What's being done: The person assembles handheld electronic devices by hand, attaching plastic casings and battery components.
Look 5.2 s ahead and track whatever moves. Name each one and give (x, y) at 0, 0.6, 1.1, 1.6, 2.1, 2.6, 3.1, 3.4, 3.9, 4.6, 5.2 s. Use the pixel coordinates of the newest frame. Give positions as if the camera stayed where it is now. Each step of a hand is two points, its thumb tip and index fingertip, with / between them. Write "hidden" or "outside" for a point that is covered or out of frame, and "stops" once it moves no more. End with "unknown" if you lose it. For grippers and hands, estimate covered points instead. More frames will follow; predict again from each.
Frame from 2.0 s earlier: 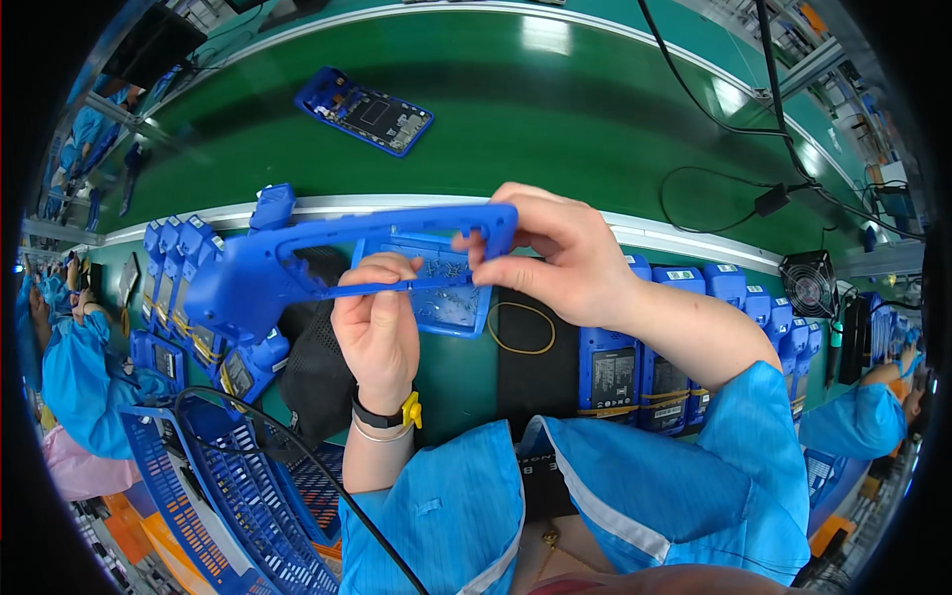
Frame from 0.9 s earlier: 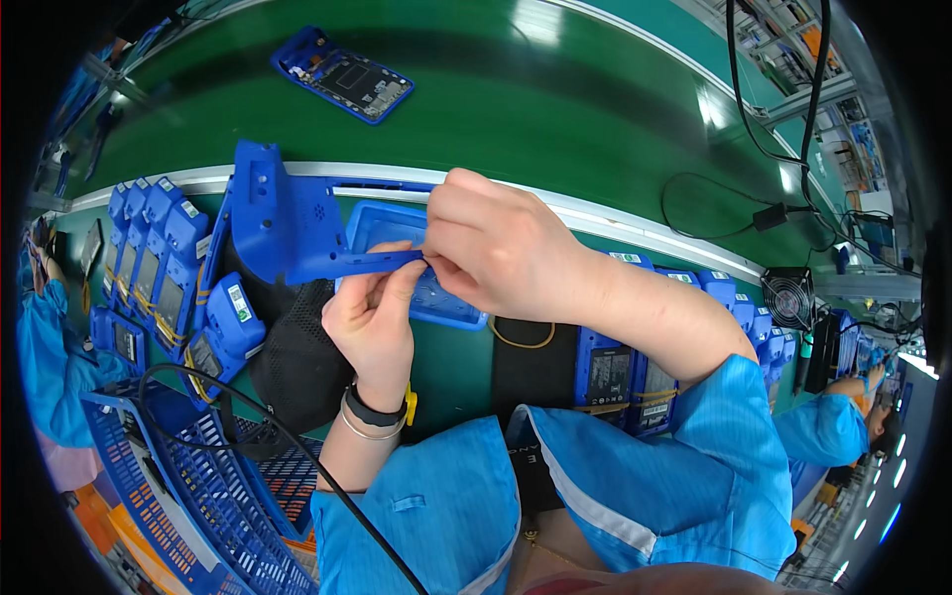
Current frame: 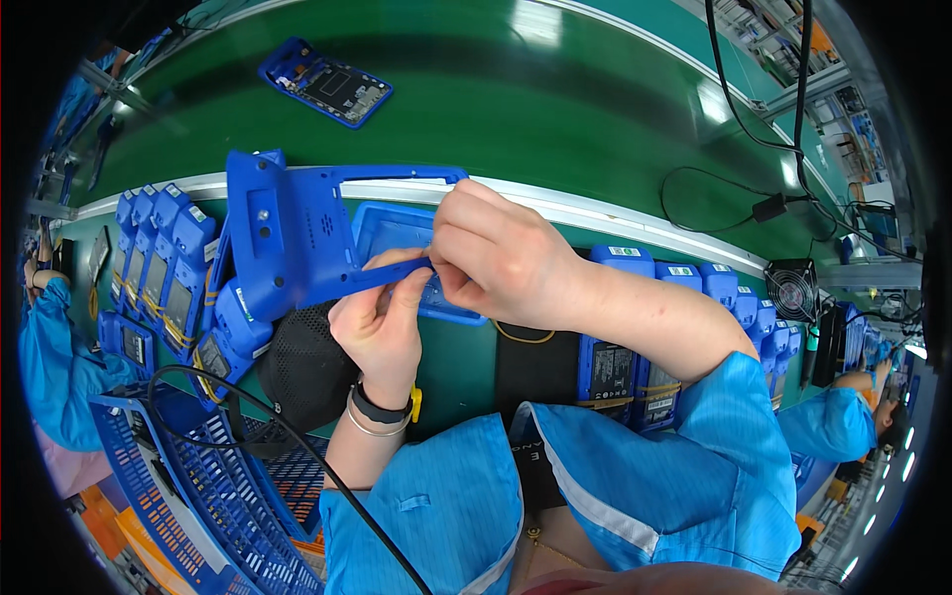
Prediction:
blue plastic back casing frame: (335, 231) (281, 235) (310, 205) (286, 199) (349, 200) (333, 182) (329, 194) (276, 229) (291, 238) (312, 218) (307, 216)
left hand: (423, 265)/(413, 253) (346, 256)/(349, 239) (389, 233)/(389, 218) (358, 237)/(362, 218) (389, 235)/(390, 218) (391, 220)/(388, 201) (384, 226)/(383, 207) (352, 242)/(349, 221) (363, 247)/(358, 228) (376, 244)/(372, 226) (375, 243)/(372, 225)
right hand: (453, 274)/(453, 258) (493, 276)/(493, 270) (467, 396)/(468, 389) (461, 281)/(462, 273) (420, 234)/(410, 227) (416, 228)/(413, 226) (413, 238)/(401, 227) (392, 248)/(387, 238) (398, 240)/(391, 232) (410, 236)/(409, 235) (412, 238)/(411, 232)

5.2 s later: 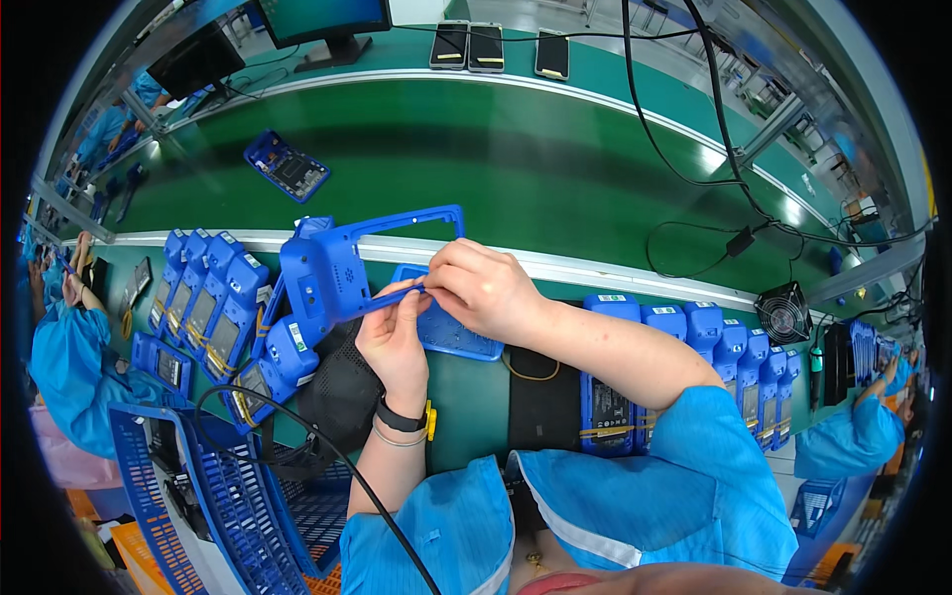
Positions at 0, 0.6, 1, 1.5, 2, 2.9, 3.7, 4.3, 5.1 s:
blue plastic back casing frame: (360, 268) (358, 273) (355, 275) (365, 273) (367, 251) (393, 325) (391, 246) (387, 252) (395, 307)
left hand: (412, 293)/(409, 279) (420, 295)/(414, 281) (416, 296)/(410, 282) (423, 297)/(418, 281) (396, 297)/(403, 289) (417, 296)/(412, 259) (405, 290)/(417, 288) (396, 288)/(412, 288) (413, 295)/(413, 254)
right hand: (441, 289)/(441, 283) (440, 297)/(445, 291) (440, 292)/(443, 285) (447, 298)/(447, 292) (443, 236)/(430, 237) (478, 346)/(454, 333) (479, 256)/(467, 250) (479, 264)/(464, 259) (482, 340)/(468, 326)

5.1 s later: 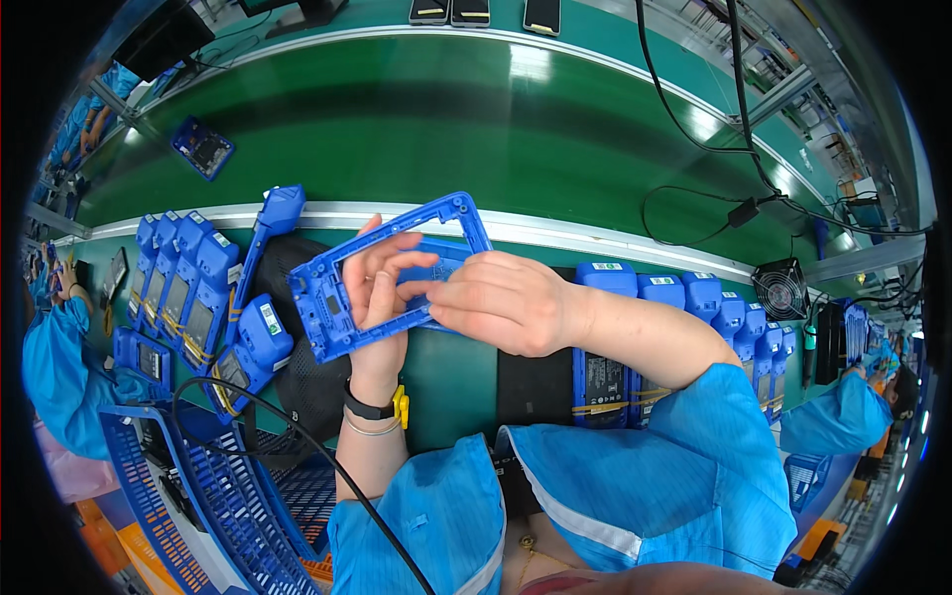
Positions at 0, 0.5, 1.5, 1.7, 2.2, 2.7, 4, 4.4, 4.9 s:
blue plastic back casing frame: (364, 286) (365, 282) (369, 282) (363, 284) (337, 278) (333, 280) (361, 280) (361, 257) (399, 198)
left hand: (385, 270)/(384, 224) (436, 328)/(425, 292) (402, 283)/(398, 270) (396, 280)/(391, 270) (384, 280)/(382, 265) (371, 271)/(363, 257) (389, 257)/(388, 238) (383, 256)/(392, 238) (357, 246)/(393, 212)
right hand: (463, 319)/(446, 305) (466, 314)/(452, 295) (444, 282)/(420, 254) (434, 283)/(431, 248) (424, 284)/(416, 256) (412, 280)/(406, 269) (431, 249)/(432, 248) (464, 252)/(444, 198) (477, 305)/(499, 178)

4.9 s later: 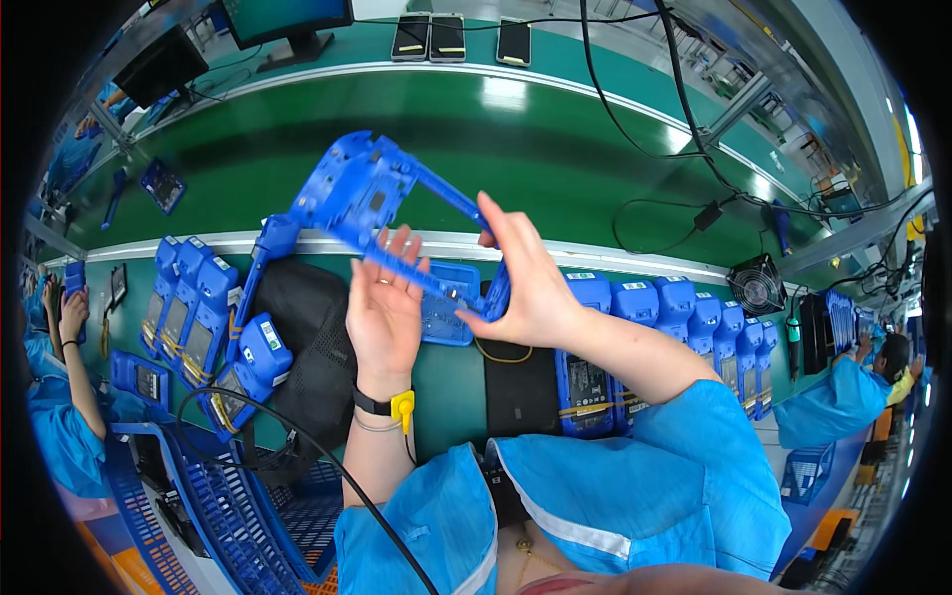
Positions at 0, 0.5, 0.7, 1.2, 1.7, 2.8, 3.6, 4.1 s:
blue plastic back casing frame: (394, 216) (335, 288) (374, 228) (373, 240) (576, 209) (593, 279) (609, 331) (535, 373)
left hand: (356, 262)/(387, 231) (330, 283)/(353, 239) (375, 247)/(407, 210) (320, 270)/(377, 233) (393, 428)/(396, 403) (437, 412)/(434, 417) (502, 464)/(504, 454) (539, 444)/(544, 407)
right hand: (465, 311)/(481, 196) (406, 355)/(406, 258) (427, 317)/(455, 223) (405, 341)/(436, 242) (602, 313)/(568, 293) (662, 381)/(590, 344) (666, 435)/(600, 390) (630, 440)/(539, 461)

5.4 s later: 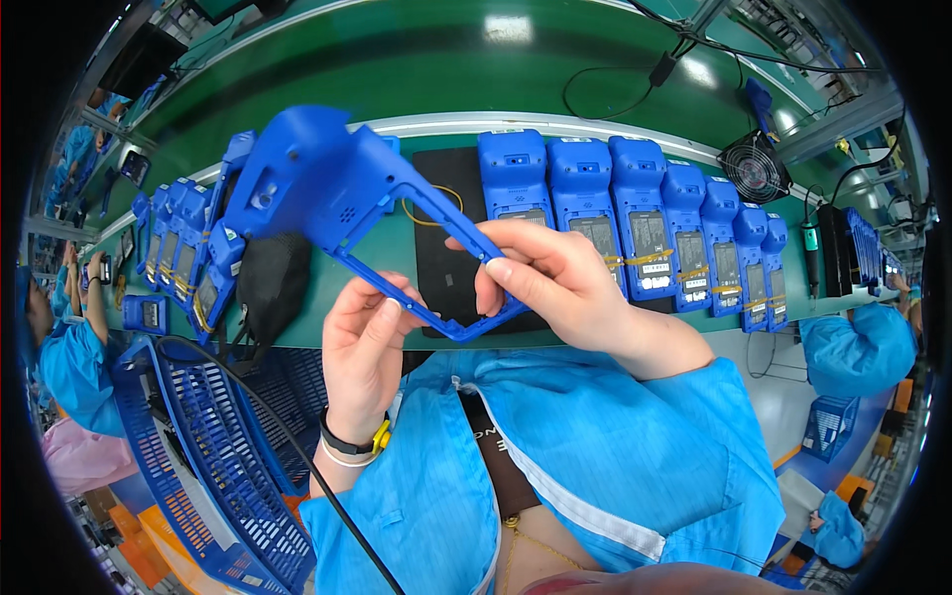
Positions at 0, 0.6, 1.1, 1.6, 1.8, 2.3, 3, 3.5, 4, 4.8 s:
blue plastic back casing frame: (364, 216) (352, 207) (376, 184) (366, 177) (372, 168) (344, 195) (341, 236) (369, 218) (349, 200) (317, 228)
left hand: (391, 306)/(400, 280) (388, 286)/(386, 266) (409, 263)/(410, 248) (412, 249)/(397, 238) (410, 245)/(396, 235) (409, 252)/(406, 233) (411, 270)/(397, 249) (432, 270)/(416, 248) (403, 244)/(392, 228) (380, 247)/(369, 224)
right hand: (493, 269)/(459, 247) (486, 235)/(487, 184) (454, 279)/(462, 265) (428, 273)/(439, 267) (429, 265)/(447, 261) (445, 274)/(469, 267) (440, 267)/(444, 255) (455, 256)/(452, 253) (421, 249)/(428, 240) (420, 239)/(415, 230)

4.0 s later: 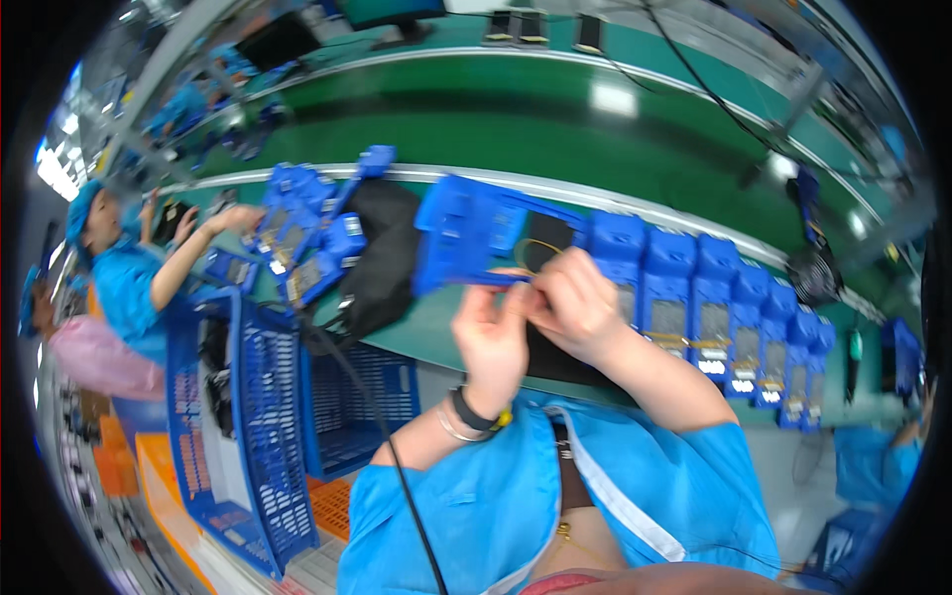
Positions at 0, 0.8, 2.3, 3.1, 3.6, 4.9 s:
blue plastic back casing frame: (488, 238) (460, 252) (514, 221) (468, 220) (445, 201) (439, 191)
left hand: (523, 286)/(518, 270) (506, 284)/(503, 262) (538, 282)/(540, 268) (493, 274)/(497, 261) (475, 243)/(481, 233) (478, 234)/(480, 221)
right hand: (536, 294)/(547, 288) (539, 286)/(542, 277) (584, 301)/(596, 292) (563, 227)/(540, 221) (537, 209)/(518, 200) (503, 240)/(493, 207)

